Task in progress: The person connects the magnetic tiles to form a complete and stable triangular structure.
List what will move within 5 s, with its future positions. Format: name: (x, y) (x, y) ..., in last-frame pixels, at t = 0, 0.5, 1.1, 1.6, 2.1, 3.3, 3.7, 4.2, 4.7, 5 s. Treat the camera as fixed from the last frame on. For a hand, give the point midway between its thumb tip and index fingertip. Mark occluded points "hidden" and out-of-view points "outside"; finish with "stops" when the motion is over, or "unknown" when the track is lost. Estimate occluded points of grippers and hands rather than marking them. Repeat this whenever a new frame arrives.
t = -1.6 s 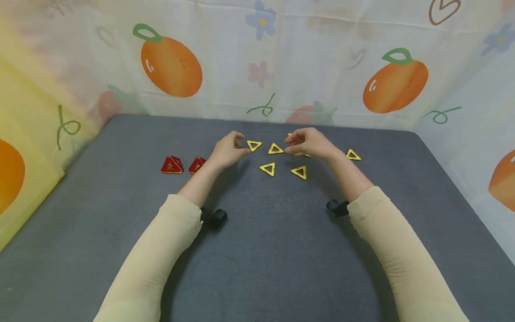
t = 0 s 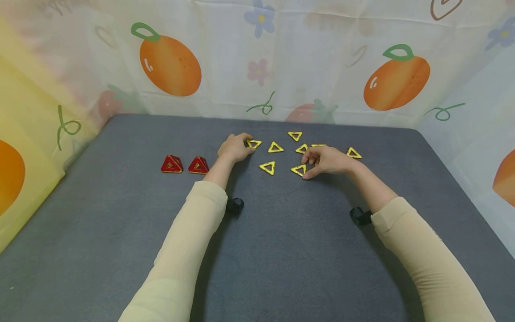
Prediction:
yellow and red triangular magnetic tile: (253, 144) (250, 144) (258, 143) (274, 181) (288, 218) (288, 223) stops
yellow and red triangular magnetic tile: (299, 170) (299, 170) (299, 170) (299, 170) (299, 170) (299, 170) (301, 170) (301, 178) (300, 200) (298, 210)
left hand: (249, 143) (246, 145) (253, 139) (271, 176) (285, 212) (281, 220) stops
right hand: (298, 170) (298, 170) (298, 170) (298, 171) (298, 170) (298, 171) (299, 171) (299, 172) (296, 192) (295, 201)

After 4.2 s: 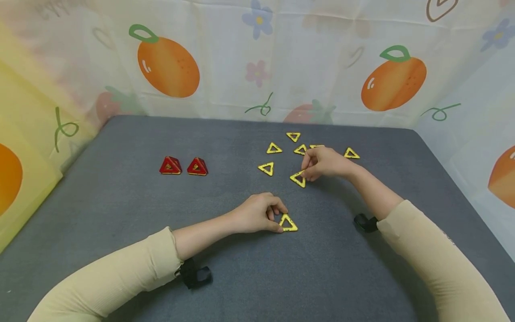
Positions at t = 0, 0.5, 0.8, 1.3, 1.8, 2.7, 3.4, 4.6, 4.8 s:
yellow and red triangular magnetic tile: (299, 179) (299, 201) (297, 211) (296, 216) stops
left hand: (280, 222) (280, 222) (281, 222) (280, 223) (279, 223) (278, 223) (278, 222) (265, 164) (266, 166)
right hand: (297, 173) (295, 192) (294, 202) (294, 210) (288, 217) (287, 224) stops

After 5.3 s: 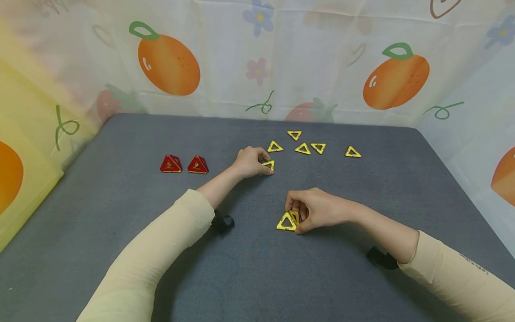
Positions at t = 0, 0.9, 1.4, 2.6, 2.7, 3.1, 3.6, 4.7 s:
yellow and red triangular magnetic tile: (269, 165) (269, 166) (272, 180) (277, 216) (278, 216) (277, 215) (279, 215) (283, 216)
left hand: (266, 166) (267, 164) (268, 177) (271, 212) (272, 212) (272, 214) (273, 215) (279, 222)

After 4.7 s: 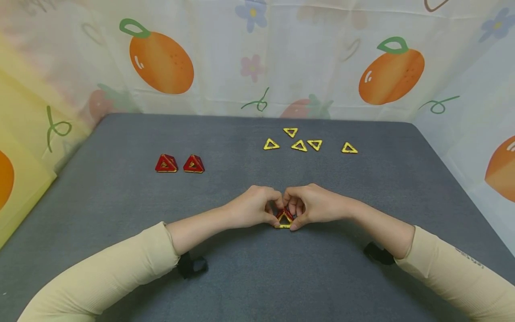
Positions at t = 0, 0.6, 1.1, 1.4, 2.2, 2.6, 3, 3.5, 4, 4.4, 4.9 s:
yellow and red triangular magnetic tile: (271, 145) (271, 145) (271, 145) (271, 145) (271, 145) (272, 144) (269, 147) (273, 153) (279, 162) (285, 174) (288, 195)
left hand: (276, 220) (276, 219) (275, 217) (269, 169) (267, 140) (267, 141) (264, 145) (271, 151) (275, 161) (281, 169) (284, 189)

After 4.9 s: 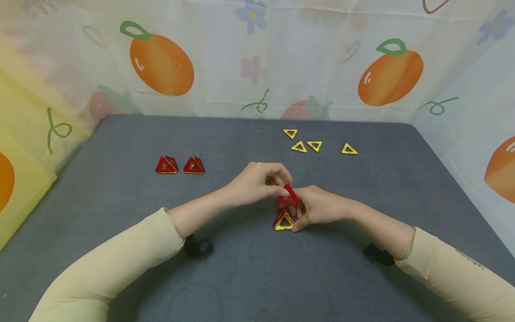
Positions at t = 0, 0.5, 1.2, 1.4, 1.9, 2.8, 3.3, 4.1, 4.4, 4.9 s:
yellow and red triangular magnetic tile: (284, 224) (283, 225) (284, 227) (283, 227) (283, 227) (283, 227) (281, 214) (242, 165) (231, 161) (221, 164)
yellow and red triangular magnetic tile: (288, 217) (290, 218) (290, 218) (288, 217) (288, 217) (289, 218) (285, 205) (245, 158) (235, 154) (226, 158)
yellow and red triangular magnetic tile: (279, 217) (279, 219) (282, 218) (282, 216) (282, 216) (283, 217) (278, 205) (239, 159) (228, 154) (219, 158)
yellow and red triangular magnetic tile: (288, 196) (287, 219) (285, 221) (285, 221) (285, 221) (285, 221) (281, 208) (241, 161) (231, 157) (221, 160)
left hand: (284, 190) (285, 217) (280, 218) (277, 222) (276, 225) (276, 226) (272, 212) (233, 162) (223, 156) (214, 158)
right hand: (283, 221) (283, 221) (285, 220) (285, 222) (286, 224) (287, 223) (281, 211) (241, 165) (232, 159) (223, 162)

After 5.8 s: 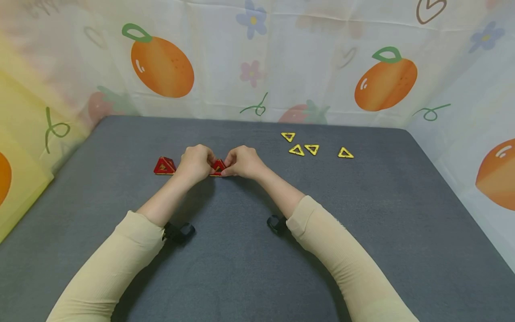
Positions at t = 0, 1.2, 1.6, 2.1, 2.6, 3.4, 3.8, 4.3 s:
left hand: (211, 167) (233, 156) (246, 155) (270, 151) (292, 143) (295, 147) stops
right hand: (220, 171) (289, 137) (334, 139) (337, 150) stops

